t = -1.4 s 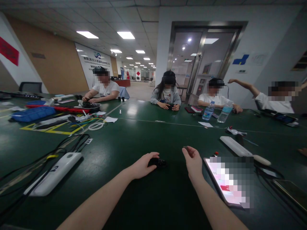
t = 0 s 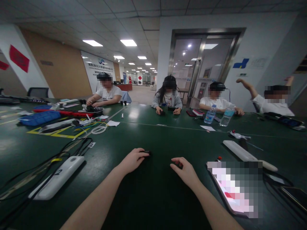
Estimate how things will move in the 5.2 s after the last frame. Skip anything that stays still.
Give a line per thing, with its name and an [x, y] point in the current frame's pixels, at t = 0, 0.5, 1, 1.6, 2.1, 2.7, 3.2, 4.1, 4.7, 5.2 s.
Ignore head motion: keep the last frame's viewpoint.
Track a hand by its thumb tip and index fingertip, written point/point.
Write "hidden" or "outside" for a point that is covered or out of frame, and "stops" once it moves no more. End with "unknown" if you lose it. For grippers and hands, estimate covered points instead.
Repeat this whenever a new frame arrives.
small black case: [146, 153] [108, 146] [108, 146] [109, 146] [110, 146] [110, 146] [109, 146] [158, 164] [160, 170] [161, 169]
left hand: [142, 158]/[148, 155] [109, 146]/[107, 144] [110, 146]/[108, 144] [109, 146]/[108, 144] [110, 146]/[109, 144] [110, 147]/[109, 144] [110, 146]/[106, 143] [155, 168]/[159, 160] [160, 176]/[164, 163] [159, 176]/[163, 162]
right hand: [172, 165]/[171, 161] [178, 162]/[176, 160] [179, 163]/[175, 160] [178, 163]/[175, 160] [178, 163]/[175, 161] [178, 164]/[174, 161] [178, 164]/[175, 161] [178, 163]/[174, 161] [165, 178]/[163, 172] [191, 151]/[191, 150]

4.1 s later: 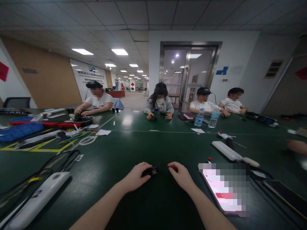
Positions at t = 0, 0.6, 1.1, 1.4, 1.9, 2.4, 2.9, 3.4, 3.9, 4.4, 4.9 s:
small black case: [151, 171] [152, 177] [154, 176] [154, 177] [154, 177] [153, 176] [152, 177] [154, 176] [122, 164] [99, 156] [99, 156]
left hand: [148, 176]/[152, 167] [153, 184]/[157, 170] [152, 184]/[156, 169] [152, 184]/[156, 168] [152, 183]/[156, 169] [152, 184]/[157, 170] [152, 183]/[156, 175] [151, 182]/[159, 179] unknown
right hand: [170, 168]/[167, 166] [158, 186]/[156, 180] [182, 154]/[183, 153] [181, 155]/[183, 154] [180, 155]/[182, 154] [161, 177]/[159, 172] [158, 184]/[155, 179] [159, 184]/[157, 175] [170, 169]/[168, 167] stops

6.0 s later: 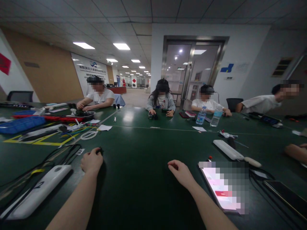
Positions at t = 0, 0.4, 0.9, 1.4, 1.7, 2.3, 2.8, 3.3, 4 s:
small black case: [100, 151] [100, 151] [99, 151] [99, 151] [99, 151] [103, 151] [152, 168] stops
left hand: [100, 151]/[99, 149] [99, 151]/[98, 149] [99, 151]/[95, 149] [99, 152]/[95, 150] [98, 151]/[95, 150] [104, 151]/[100, 149] [150, 173]/[154, 161] stops
right hand: [170, 167]/[168, 165] [170, 167]/[167, 165] [170, 167]/[167, 165] [170, 167]/[167, 165] [170, 167]/[167, 165] [170, 167]/[167, 165] [170, 167]/[167, 165] [157, 175]/[154, 171] [179, 154]/[179, 153]

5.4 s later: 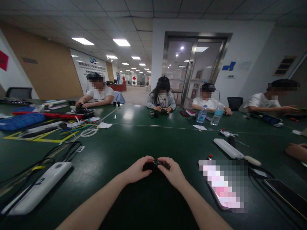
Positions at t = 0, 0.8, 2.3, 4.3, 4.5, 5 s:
small black case: [151, 166] [152, 167] [97, 149] stops
left hand: [150, 172]/[155, 162] [150, 173]/[159, 171] [98, 149]/[96, 147] stops
right hand: [160, 166]/[157, 160] [158, 172]/[154, 169] [173, 163]/[170, 160] stops

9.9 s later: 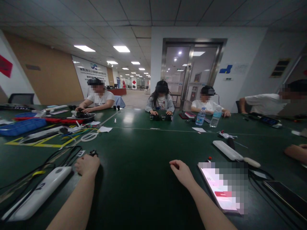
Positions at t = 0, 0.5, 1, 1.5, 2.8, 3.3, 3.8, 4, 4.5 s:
small black case: [94, 154] [148, 167] [148, 170] [150, 171] [150, 171] [149, 170] [148, 172] stops
small memory card: hidden hidden hidden [181, 152] [182, 153] [155, 166] hidden hidden hidden
left hand: [95, 155]/[87, 157] [145, 170]/[148, 160] [148, 176]/[152, 163] [148, 176]/[151, 163] [148, 176]/[152, 166] [148, 177]/[153, 164] [148, 177]/[152, 170] [149, 177]/[152, 172] [149, 177]/[153, 174]
right hand: [173, 166]/[169, 164] [172, 166]/[169, 164] [155, 178]/[152, 172] [179, 153]/[180, 152] [180, 154]/[182, 152] [158, 170]/[155, 164] [155, 176]/[151, 172] stops

